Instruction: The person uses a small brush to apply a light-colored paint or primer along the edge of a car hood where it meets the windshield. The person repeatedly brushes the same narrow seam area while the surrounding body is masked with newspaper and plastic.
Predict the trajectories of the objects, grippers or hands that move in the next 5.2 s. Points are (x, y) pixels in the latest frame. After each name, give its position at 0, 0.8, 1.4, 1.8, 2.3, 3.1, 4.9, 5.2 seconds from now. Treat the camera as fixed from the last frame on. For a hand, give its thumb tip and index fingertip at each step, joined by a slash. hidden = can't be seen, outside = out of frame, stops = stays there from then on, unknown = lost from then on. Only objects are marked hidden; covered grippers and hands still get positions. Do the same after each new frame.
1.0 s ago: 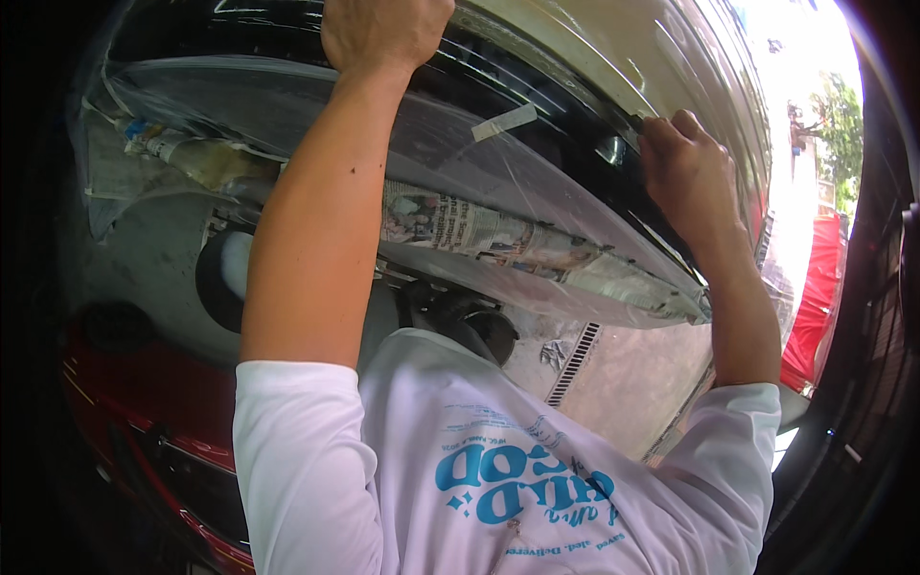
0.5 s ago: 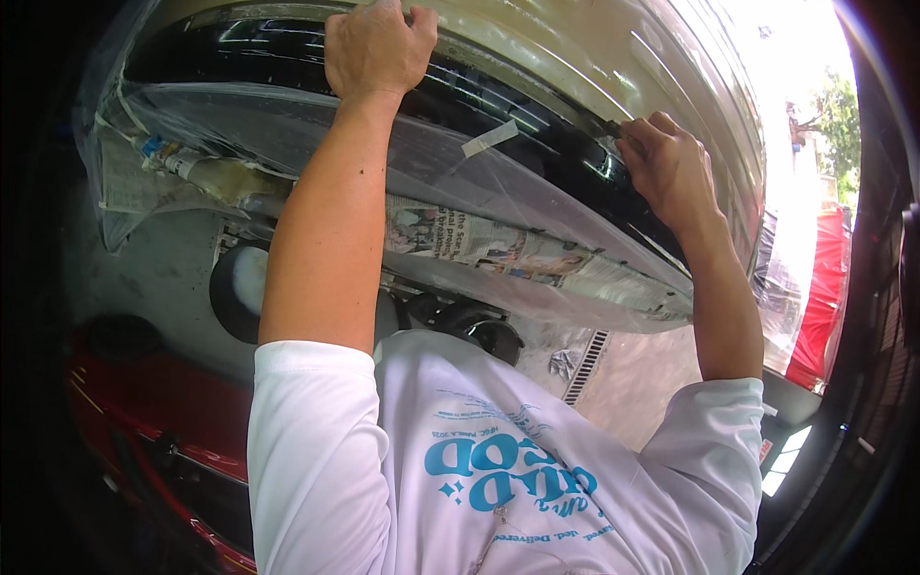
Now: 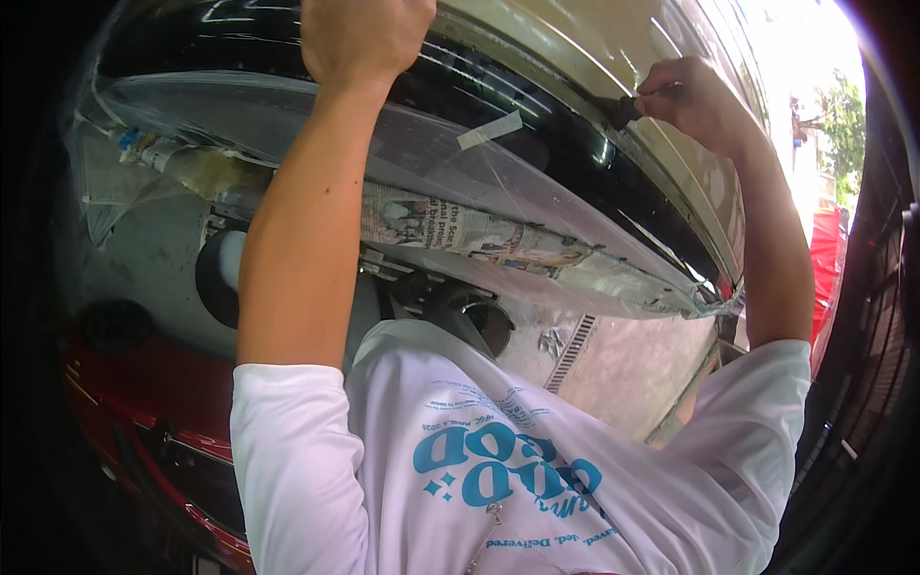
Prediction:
right hand: (641, 106)/(644, 102) (641, 99)/(648, 97) (637, 98)/(645, 98) (638, 118)/(650, 114) (638, 120)/(648, 116) (632, 98)/(639, 94) (632, 116)/(640, 107) (619, 113)/(630, 106)

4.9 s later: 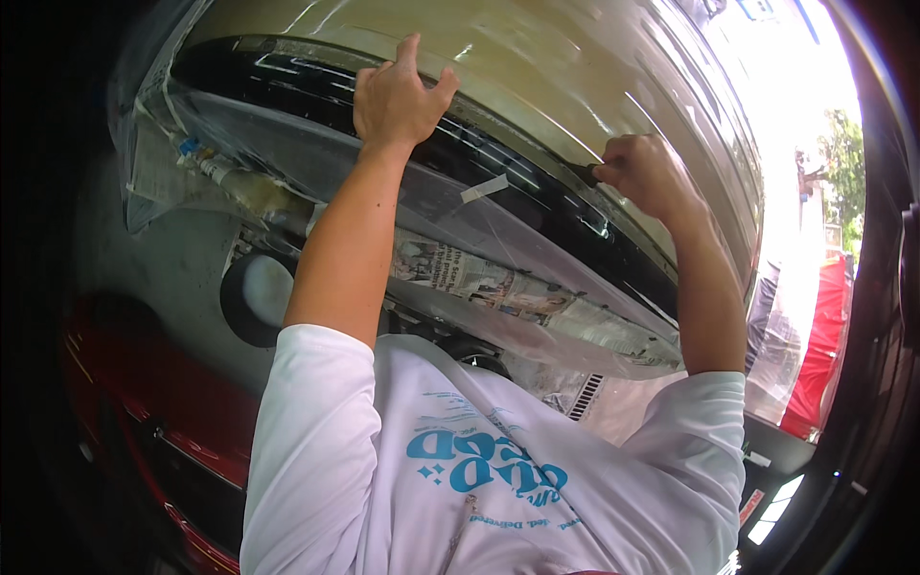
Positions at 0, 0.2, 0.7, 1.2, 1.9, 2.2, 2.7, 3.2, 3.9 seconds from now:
right hand: (604, 176)/(612, 168) (594, 173)/(604, 167) (596, 173)/(610, 166) (601, 179)/(613, 172) (594, 170)/(606, 160) (607, 161)/(618, 156) stops

